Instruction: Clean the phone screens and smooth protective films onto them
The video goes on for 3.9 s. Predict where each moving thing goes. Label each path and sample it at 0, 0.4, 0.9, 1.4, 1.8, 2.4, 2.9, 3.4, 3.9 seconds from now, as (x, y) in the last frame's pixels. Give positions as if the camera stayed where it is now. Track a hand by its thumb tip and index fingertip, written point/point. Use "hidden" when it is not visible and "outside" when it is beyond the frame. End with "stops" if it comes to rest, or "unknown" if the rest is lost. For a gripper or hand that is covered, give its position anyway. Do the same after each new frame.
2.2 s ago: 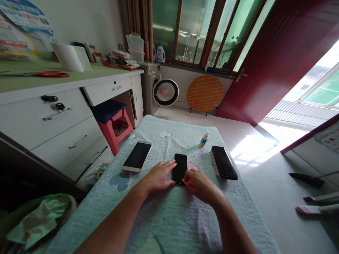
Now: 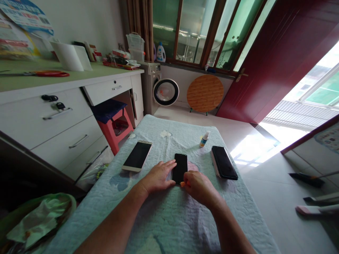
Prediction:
small orange scraper card: (183, 184) (180, 185) (182, 184) (187, 177) (188, 175) (188, 173) (188, 172) (189, 168) (190, 169)
right hand: (185, 184)/(186, 186) (181, 185)/(184, 189) (183, 184)/(185, 186) (187, 176)/(190, 181) (189, 175)/(190, 180) (190, 175)/(191, 177) (191, 174)/(188, 176) (191, 168)/(189, 170) (191, 171)/(189, 172)

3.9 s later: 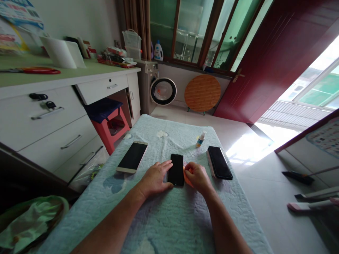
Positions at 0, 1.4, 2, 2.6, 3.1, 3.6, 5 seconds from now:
small orange scraper card: (185, 170) (185, 165) (184, 159) (184, 160) (183, 158) (184, 169) (183, 167)
right hand: (187, 172)/(185, 173) (187, 166)/(185, 168) (186, 162)/(184, 165) (185, 166)/(181, 160) (184, 165)/(181, 156) (187, 171)/(182, 172) (185, 170)/(181, 170)

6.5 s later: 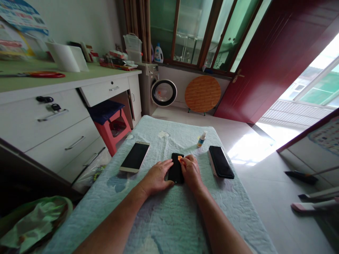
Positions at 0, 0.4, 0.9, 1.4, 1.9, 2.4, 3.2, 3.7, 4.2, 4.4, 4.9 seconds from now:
small orange scraper card: (180, 159) (177, 164) (181, 160) (187, 158) (186, 157) (182, 162) (179, 151) (175, 150) stops
left hand: (172, 183)/(175, 164) (183, 184)/(174, 159) (183, 182)/(176, 159) (180, 180)/(175, 159) (181, 184)/(178, 172) (180, 182)/(181, 173) stops
right hand: (182, 162)/(178, 162) (180, 168)/(176, 171) (183, 162)/(179, 164) (189, 161)/(186, 161) (188, 162)/(185, 161) (183, 165)/(179, 168) (181, 153)/(177, 154) (178, 153)/(175, 153) (185, 154)/(182, 154) (182, 152)/(179, 154) (178, 152)/(175, 153)

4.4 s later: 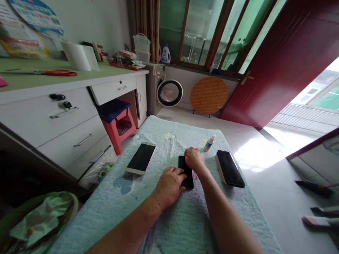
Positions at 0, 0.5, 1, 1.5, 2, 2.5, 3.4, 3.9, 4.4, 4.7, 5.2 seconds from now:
small orange scraper card: (182, 153) (182, 153) (188, 154) (181, 153) (189, 154) (182, 157) (176, 167) (176, 160) (176, 168) (177, 158) (177, 162)
left hand: (186, 190)/(188, 178) (186, 189)/(188, 177) (186, 189)/(187, 178) (186, 189)/(188, 177) (186, 189)/(188, 178) (186, 189)/(188, 177) (185, 188)/(188, 181) (185, 188)/(187, 183) (184, 187)/(187, 182) (184, 187)/(186, 182) (181, 186)/(181, 172)
right hand: (189, 156)/(185, 157) (185, 155)/(181, 156) (191, 157)/(187, 157) (184, 155)/(180, 156) (192, 157)/(188, 157) (185, 158)/(180, 157) (180, 165)/(175, 168) (179, 159)/(176, 161) (177, 167)/(176, 170) (180, 158)/(176, 158) (178, 167)/(176, 169)

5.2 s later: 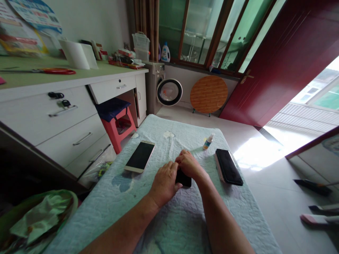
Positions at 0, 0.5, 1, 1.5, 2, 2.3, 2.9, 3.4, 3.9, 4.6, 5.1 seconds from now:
small orange scraper card: (175, 161) (175, 166) (175, 171) (178, 155) (177, 165) (176, 165) (181, 154) (178, 159) (176, 167) (179, 155) (178, 160)
left hand: (180, 184)/(179, 170) (179, 184)/(173, 165) (178, 179)/(171, 163) (179, 179)/(171, 164) (179, 179)/(172, 164) (181, 182)/(173, 167) (184, 187)/(176, 171) (182, 186)/(175, 160) (180, 186)/(175, 163) (184, 187)/(183, 172) (182, 186)/(177, 168)
right hand: (177, 165)/(175, 168) (176, 174)/(173, 177) (177, 171)/(174, 173) (179, 155)/(177, 156) (179, 163)/(176, 166) (178, 162)/(176, 166) (184, 155)/(180, 156) (181, 159)/(177, 162) (179, 168)/(176, 172) (180, 156)/(178, 157) (180, 160)/(178, 163)

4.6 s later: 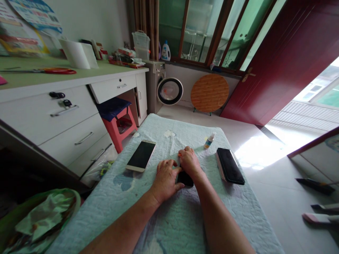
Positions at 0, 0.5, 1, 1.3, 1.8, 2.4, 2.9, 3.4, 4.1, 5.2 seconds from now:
black smartphone: (185, 171) (185, 171) (186, 170) (187, 169) (186, 170) (184, 169) (182, 169) (181, 167) (183, 169) (184, 160)
left hand: (186, 186)/(184, 171) (184, 185)/(178, 167) (182, 184)/(177, 162) (181, 182)/(177, 162) (184, 185)/(177, 172) (184, 184)/(176, 171) (184, 184)/(175, 168) (182, 182)/(175, 167) (177, 171)/(177, 173) (185, 167)/(178, 166)
right hand: (181, 155)/(179, 156) (181, 159)/(179, 162) (179, 167)/(178, 170) (179, 175)/(178, 178) (192, 166)/(190, 168) (192, 166)/(189, 167) (190, 166)/(188, 167) (189, 166)/(187, 167) (189, 167)/(187, 168) (190, 156)/(192, 156)

